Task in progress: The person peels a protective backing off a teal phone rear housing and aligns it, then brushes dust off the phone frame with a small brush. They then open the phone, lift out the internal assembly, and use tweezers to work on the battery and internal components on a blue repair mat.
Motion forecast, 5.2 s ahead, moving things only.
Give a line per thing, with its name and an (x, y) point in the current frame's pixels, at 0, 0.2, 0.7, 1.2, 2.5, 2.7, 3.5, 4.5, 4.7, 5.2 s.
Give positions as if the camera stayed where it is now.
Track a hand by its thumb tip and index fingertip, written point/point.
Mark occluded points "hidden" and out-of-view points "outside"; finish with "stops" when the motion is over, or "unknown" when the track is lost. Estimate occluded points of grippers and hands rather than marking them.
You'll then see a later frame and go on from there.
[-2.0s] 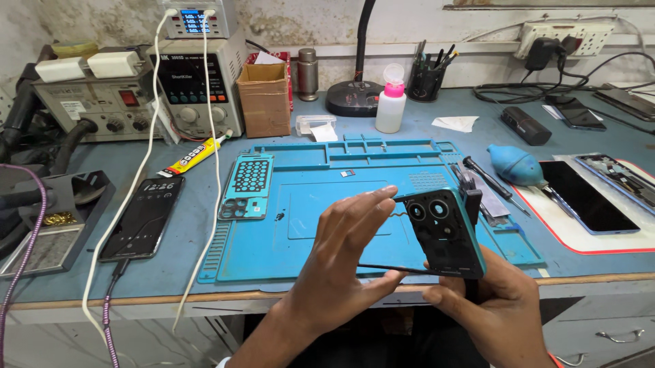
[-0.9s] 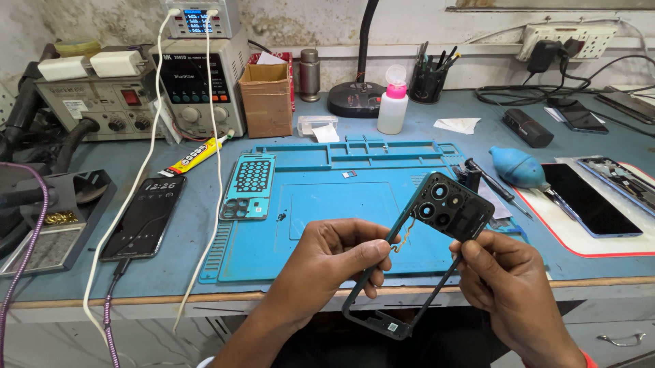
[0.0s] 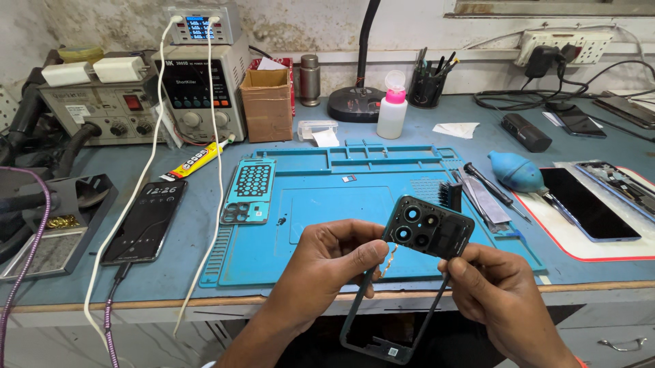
teal phone rear housing frame: (407, 276) (407, 276) (422, 257) (316, 180) (255, 189) (267, 199) (252, 186) stops
small black brush: (451, 198) (454, 199) (477, 189) (468, 192) (455, 195) (458, 198) (440, 179) stops
circuit board assembly with black flap: hidden hidden hidden hidden hidden hidden (465, 224) (398, 226) (391, 221) (415, 197)
left hand: (380, 246)/(388, 242) (382, 244)/(390, 239) (385, 255)/(394, 238) (291, 184)/(293, 165) (244, 169)/(237, 156) (278, 169)/(272, 155) (366, 201)/(362, 172) (371, 253)/(352, 181) (373, 255)/(353, 176) (407, 227)/(400, 135)
right hand: (457, 262)/(443, 272) (458, 263)/(441, 265) (474, 248)/(455, 245) (467, 237)/(455, 213) (455, 210)/(455, 189) (458, 215)/(457, 192) (523, 212)/(508, 203) (495, 242)/(486, 235) (497, 230)/(494, 218) (443, 232)/(441, 168)

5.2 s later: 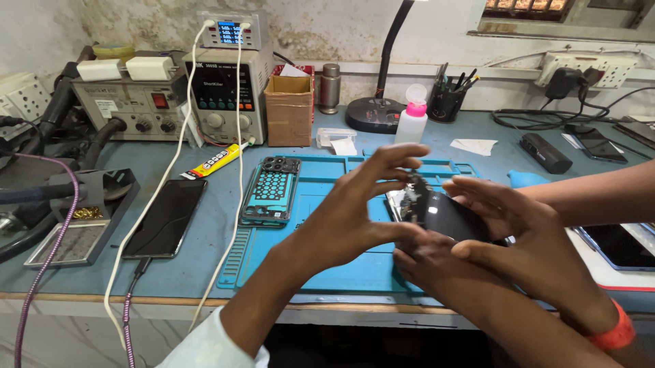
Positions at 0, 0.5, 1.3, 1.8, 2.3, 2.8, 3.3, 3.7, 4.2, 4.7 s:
circuit board assembly with black flap: (435, 212) (469, 204) (507, 209) (511, 221) (506, 224) (489, 225) (461, 237) stops
opened phone body with battery: (397, 204) (397, 204) (420, 247) (410, 249) (420, 251) (408, 259) stops
left hand: (427, 241)/(425, 149) (468, 238)/(478, 141) (407, 244)/(442, 244) (374, 258)/(434, 237) (409, 285)/(429, 223) (356, 232)/(357, 217) (380, 231)/(386, 215) (387, 231)/(389, 210) (382, 222)/(375, 210) (383, 242)/(383, 236)
right hand: (460, 249)/(461, 184) (455, 233)/(472, 169) (520, 204)/(500, 165) (557, 211)/(494, 178) (551, 216)/(489, 177) (528, 222)/(479, 180) (486, 233)/(453, 196) (479, 233)/(450, 195) stops

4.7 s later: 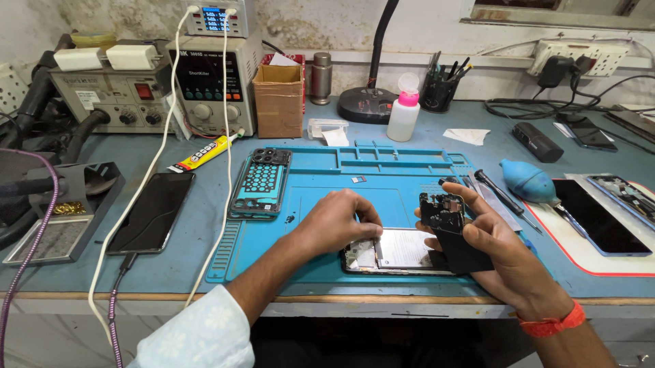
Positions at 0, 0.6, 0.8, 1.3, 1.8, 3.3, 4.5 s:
circuit board assembly with black flap: (452, 231) (450, 230) (449, 228) (442, 218) (386, 246) (383, 244) (382, 243)
left hand: (376, 234)/(376, 227) (346, 285)/(353, 205) (349, 277)/(351, 209) (360, 279)/(358, 208) (360, 277)/(355, 194) stops
right hand: (471, 225)/(443, 188) (467, 231)/(446, 187) (465, 234)/(448, 186) (445, 230)/(436, 171) (389, 276)/(364, 204) (385, 274)/(367, 212) (383, 274)/(362, 216)

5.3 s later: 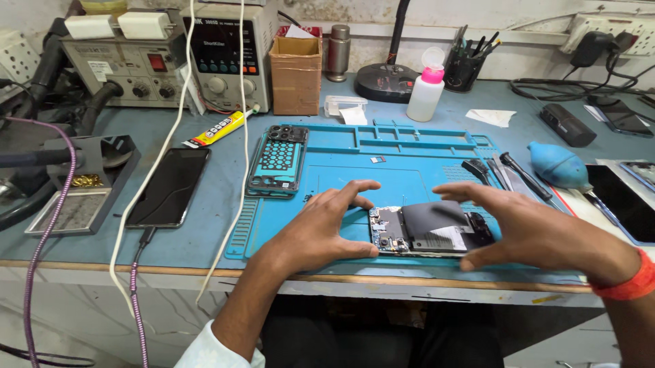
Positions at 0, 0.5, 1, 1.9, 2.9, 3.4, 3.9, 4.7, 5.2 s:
circuit board assembly with black flap: (413, 225) (415, 217) (411, 201) (383, 185) (386, 184) (398, 191) stops
opened phone body with battery: (432, 235) (434, 229) (417, 229) (399, 243) (404, 239) (404, 248) stops
metal tweezers: (500, 176) (500, 176) (500, 176) (496, 177) (468, 196) (443, 195) (417, 220) (412, 227) (408, 229)
left hand: (374, 259)/(377, 185) (384, 237)/(378, 188) (410, 217)/(396, 162) (381, 204)/(385, 186) (371, 212)/(392, 197) (377, 218)/(402, 207) stops
right hand: (455, 273)/(432, 190) (461, 261)/(445, 189) (416, 252)/(430, 186) (490, 176)/(499, 169) (483, 202)/(486, 201) (450, 205)/(454, 200) (409, 235)/(405, 211) (407, 235)/(405, 219) (407, 239)/(386, 214)

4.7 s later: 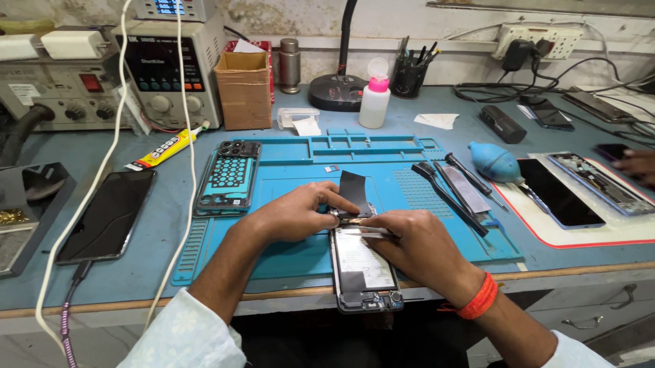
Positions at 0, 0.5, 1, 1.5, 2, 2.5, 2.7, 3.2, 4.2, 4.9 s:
circuit board assembly with black flap: (353, 199) (354, 198) (355, 197) (355, 198) (358, 198) (356, 198) (356, 197) (358, 199) (354, 132) (356, 163)
opened phone body with battery: (361, 255) (364, 256) (366, 252) (365, 254) (367, 253) (367, 254) (367, 253) (360, 257) (348, 184) (349, 195)
metal tweezers: (368, 232) (365, 235) (386, 222) (382, 230) (408, 214) (413, 213) (429, 242) (424, 284) (421, 181) (442, 142)
left hand: (334, 226)/(357, 213) (336, 227)/(357, 213) (338, 227)/(361, 210) (340, 220)/(361, 210) (354, 218)/(359, 210) (357, 222)/(354, 175) (358, 219)/(344, 159) (334, 223)/(320, 182) (346, 168)/(314, 113) (336, 162)/(332, 134)
right hand: (368, 240)/(364, 225) (368, 244)/(346, 221) (386, 230)/(366, 208) (384, 237)/(366, 219) (399, 223)/(387, 208) (402, 214)/(398, 203) (407, 239)/(430, 256) (396, 295)/(385, 308) (391, 185)/(385, 186) (395, 152)/(393, 131)

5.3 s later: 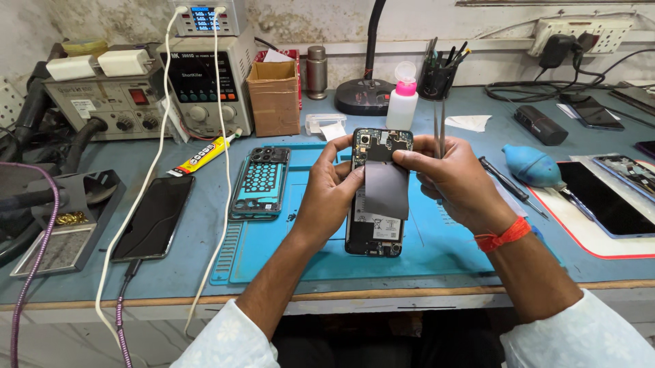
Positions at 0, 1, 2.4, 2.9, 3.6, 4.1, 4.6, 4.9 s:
circuit board assembly with black flap: (385, 172) (385, 175) (393, 180) (396, 180) (396, 183) (392, 185) (390, 187) (383, 181)
metal tweezers: (440, 135) (441, 129) (425, 114) (432, 116) (417, 125) (419, 129) (421, 131) (458, 141)
left hand: (366, 167)/(362, 137) (359, 158)/(370, 149) (365, 161)/(375, 147) (366, 154)/(378, 150) (371, 151)/(376, 158) (365, 140)/(365, 147) (372, 140)/(365, 148) (356, 138)/(356, 148)
right hand: (400, 152)/(397, 155) (406, 147)/(409, 157) (384, 144)/(379, 138) (392, 140)/(383, 135) (394, 140)/(386, 138) (389, 142)/(380, 135) (389, 138)/(381, 136) (417, 142)/(413, 166)

